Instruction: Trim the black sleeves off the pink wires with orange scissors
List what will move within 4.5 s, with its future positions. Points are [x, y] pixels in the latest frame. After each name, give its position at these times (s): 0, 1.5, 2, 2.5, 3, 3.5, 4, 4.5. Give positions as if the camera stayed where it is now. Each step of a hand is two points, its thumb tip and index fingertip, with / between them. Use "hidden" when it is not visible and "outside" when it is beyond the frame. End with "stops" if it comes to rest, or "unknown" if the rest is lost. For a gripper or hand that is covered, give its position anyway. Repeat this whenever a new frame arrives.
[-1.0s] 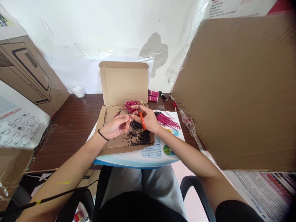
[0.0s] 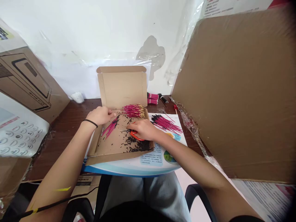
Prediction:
orange-handled scissors: [134, 134] [141, 123] [140, 123] [140, 124] [140, 123] stops
pink wire: hidden [130, 117] [130, 118] [129, 119] [124, 127] [130, 117] [127, 124] [127, 125]
left hand: [116, 113]/[110, 118] [133, 116]/[133, 118] [135, 118]/[133, 120] [135, 122]/[132, 121] [135, 121]/[132, 122] [135, 119]/[134, 114] [133, 117]/[133, 115] [133, 116]/[133, 114]
right hand: [131, 131]/[127, 129] [134, 118]/[137, 122] [131, 120]/[138, 125] [130, 124]/[137, 126] [133, 121]/[134, 121] [134, 118]/[135, 121] [135, 119]/[140, 123] [136, 119]/[137, 123]

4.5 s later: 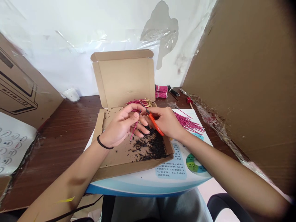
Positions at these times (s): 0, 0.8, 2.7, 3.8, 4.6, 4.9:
orange-handled scissors: [154, 121] [166, 108] [156, 118] stops
pink wire: [135, 126] [145, 121] [139, 111] [142, 112] [143, 127] [143, 127]
left hand: [143, 113]/[143, 111] [148, 115]/[147, 106] [143, 113]/[139, 116] [142, 111]/[138, 112] [143, 110]/[138, 107] [143, 111]/[140, 107]
right hand: [146, 118]/[148, 122] [150, 107]/[150, 100] [139, 124]/[141, 111] [143, 115]/[148, 114] [139, 122]/[143, 116] [140, 126]/[142, 114]

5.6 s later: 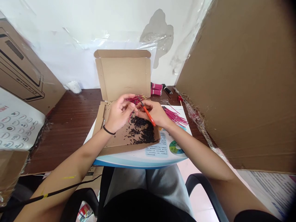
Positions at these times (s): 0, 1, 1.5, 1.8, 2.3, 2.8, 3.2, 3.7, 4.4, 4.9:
orange-handled scissors: [147, 112] [142, 117] [142, 116] [142, 117] [146, 111] [142, 115] [142, 115] [143, 114] [142, 113] [147, 110]
pink wire: [136, 109] [132, 107] [131, 110] [131, 107] [134, 111] [131, 106] [131, 108] [130, 108] [130, 108] [132, 111]
left hand: [137, 103]/[135, 97] [134, 102]/[133, 106] [134, 105]/[133, 105] [132, 105]/[133, 108] [138, 108]/[133, 115] [134, 105]/[133, 106] [134, 104]/[130, 112] [135, 103]/[130, 107] [134, 101]/[129, 112] [139, 109]/[136, 116]
right hand: [133, 115]/[138, 111] [131, 113]/[137, 112] [131, 113]/[138, 113] [131, 114]/[139, 114] [138, 112]/[139, 106] [131, 112]/[141, 115] [131, 114]/[136, 112] [133, 112]/[140, 112] [134, 113]/[136, 107] [137, 109]/[136, 104]

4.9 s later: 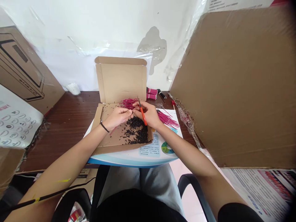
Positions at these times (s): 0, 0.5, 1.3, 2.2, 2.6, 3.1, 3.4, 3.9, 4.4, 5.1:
orange-handled scissors: [142, 113] [139, 115] [142, 112] [138, 113] [143, 111] [138, 118] [140, 115] [139, 114] [139, 117] [139, 119]
left hand: [135, 111]/[132, 118] [131, 113]/[127, 119] [133, 112]/[129, 118] [134, 112]/[127, 118] [129, 112]/[127, 115] [126, 116]/[127, 116] [126, 115]/[127, 116] [127, 113]/[130, 117] [127, 117]/[130, 120] [129, 118]/[130, 120]
right hand: [133, 111]/[132, 107] [134, 113]/[131, 108] [131, 111]/[133, 107] [136, 110]/[135, 109] [139, 109]/[138, 106] [137, 116]/[132, 115] [135, 114]/[135, 110] [138, 112]/[137, 110] [137, 113]/[136, 112] [134, 118]/[138, 115]

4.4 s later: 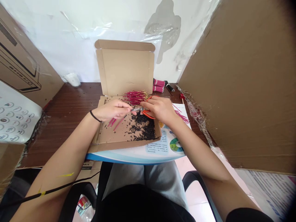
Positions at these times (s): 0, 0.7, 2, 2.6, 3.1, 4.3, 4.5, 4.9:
right hand: [143, 107]/[142, 106] [140, 113]/[143, 109] [141, 111]/[143, 107] [140, 112]/[140, 105] [138, 113]/[141, 106] [141, 108]/[142, 105] [142, 108]/[142, 105] [139, 110]/[142, 107]

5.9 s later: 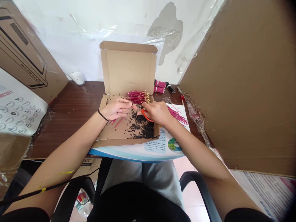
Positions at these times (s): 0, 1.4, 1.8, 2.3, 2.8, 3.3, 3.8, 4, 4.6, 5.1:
orange-handled scissors: [144, 112] [153, 103] [151, 103] [144, 111] [162, 97] [146, 108] [149, 106] [150, 106] [161, 98] [156, 101]
pink wire: [129, 105] [138, 105] [136, 106] [135, 110] [140, 114] [130, 108] [137, 104] [137, 102] [140, 91] hidden
left hand: [134, 105]/[136, 108] [143, 106]/[141, 110] [142, 106]/[137, 107] [141, 111]/[138, 111] [141, 119]/[135, 120] [132, 108]/[123, 110] [139, 105]/[138, 102] [139, 104]/[138, 102] [140, 88]/[142, 89] [119, 109]/[117, 109]
right hand: [137, 111]/[145, 109] [142, 104]/[144, 97] [142, 105]/[144, 99] [143, 107]/[137, 104] [158, 96]/[158, 91] [140, 104]/[141, 99] [138, 104]/[142, 99] [138, 104]/[142, 99] [154, 87]/[155, 92] [149, 91]/[149, 96]

